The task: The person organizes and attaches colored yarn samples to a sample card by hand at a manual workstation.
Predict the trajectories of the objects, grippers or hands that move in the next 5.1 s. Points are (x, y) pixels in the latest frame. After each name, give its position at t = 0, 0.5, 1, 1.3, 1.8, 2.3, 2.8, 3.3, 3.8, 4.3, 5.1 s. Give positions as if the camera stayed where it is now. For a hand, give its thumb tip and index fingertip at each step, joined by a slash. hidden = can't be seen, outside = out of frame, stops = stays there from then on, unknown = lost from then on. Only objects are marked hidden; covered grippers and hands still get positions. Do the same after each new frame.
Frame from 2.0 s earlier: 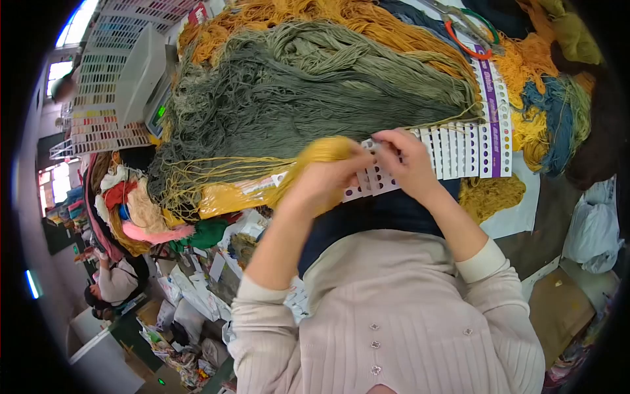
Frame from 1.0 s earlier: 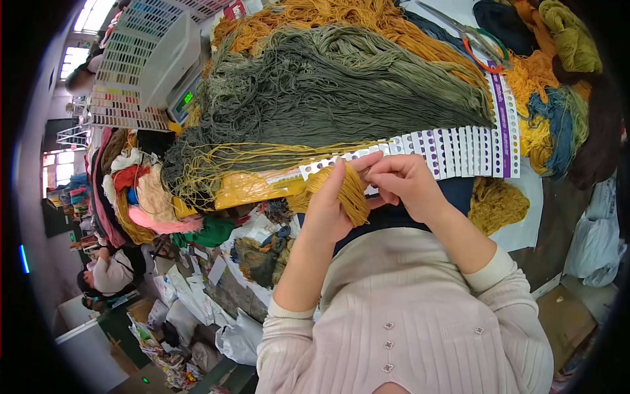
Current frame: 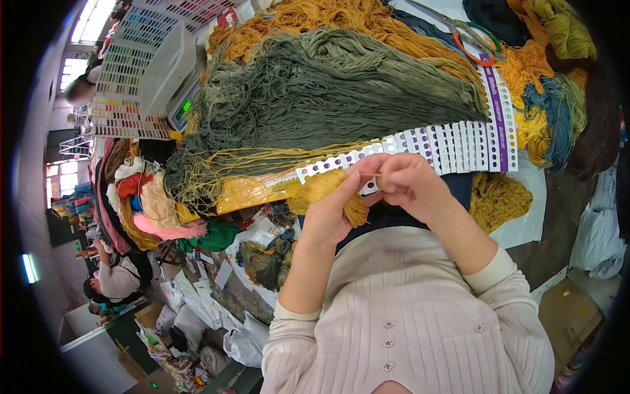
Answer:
mustard yellow yarn bundle: (333, 189) (326, 155) (343, 151) (346, 153) (343, 157) (326, 143) (280, 205) (336, 195) (336, 189) (317, 165) (333, 174)
single yellow yarn strand: (370, 175) (390, 114) (407, 114) (404, 113) (397, 114) (399, 115) (339, 148) hidden hidden hidden hidden
single yellow yarn strand: hidden hidden hidden hidden hidden hidden hidden hidden (376, 180) (412, 149) (452, 115)
left hand: (346, 170)/(372, 168) (355, 149)/(364, 147) (399, 140)/(399, 145) (402, 138)/(403, 144) (396, 141)/(397, 145) (364, 142)/(362, 149) (268, 175)/(294, 168) (328, 166)/(367, 161) (354, 171)/(373, 169) (332, 154)/(341, 145) (414, 138)/(416, 145)
right hand: (393, 171)/(389, 178) (451, 102)/(448, 98) (408, 159)/(409, 143) (412, 157)/(411, 141) (411, 154)/(411, 140) (408, 153)/(408, 135) (403, 155)/(404, 141) (373, 179)/(368, 183) (386, 179)/(383, 181) (523, 84)/(519, 81) (415, 153)/(415, 141)

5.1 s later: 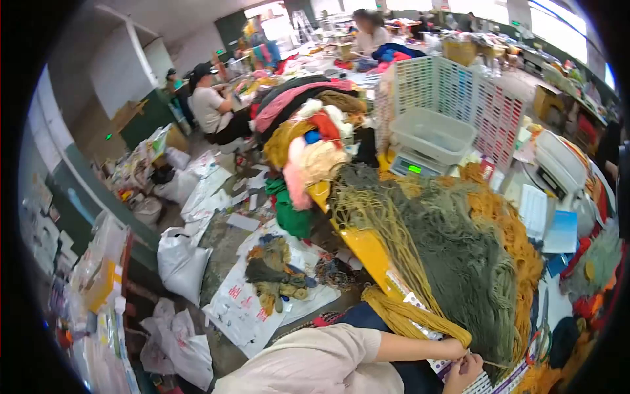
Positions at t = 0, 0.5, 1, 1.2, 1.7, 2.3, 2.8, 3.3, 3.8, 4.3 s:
mustard yellow yarn bundle: (411, 315) (415, 315) (416, 316) (418, 316) (430, 315) (392, 283) (437, 342) (405, 292) (450, 331) (450, 329)
single yellow yarn strand: (490, 363) (492, 365) (493, 364) (494, 364) (490, 368) (447, 313) hidden hidden hidden hidden
single yellow yarn strand: hidden hidden hidden hidden hidden hidden (447, 349) (505, 374) (498, 368) (498, 366)
left hand: (461, 353)/(457, 357) (468, 338)/(463, 346) (463, 354)/(461, 357) (467, 351)/(462, 355) (471, 352)/(472, 355) (412, 274)/(417, 278) (453, 334)/(457, 348) (410, 256)/(414, 259) (467, 360)/(461, 362) (470, 357)/(465, 361)
right hand: (460, 359)/(467, 355) (458, 362)/(466, 357) (454, 361)/(467, 356) (460, 361)/(466, 358) (470, 363)/(472, 359) (459, 359)/(471, 353) (448, 359)/(445, 358) unknown

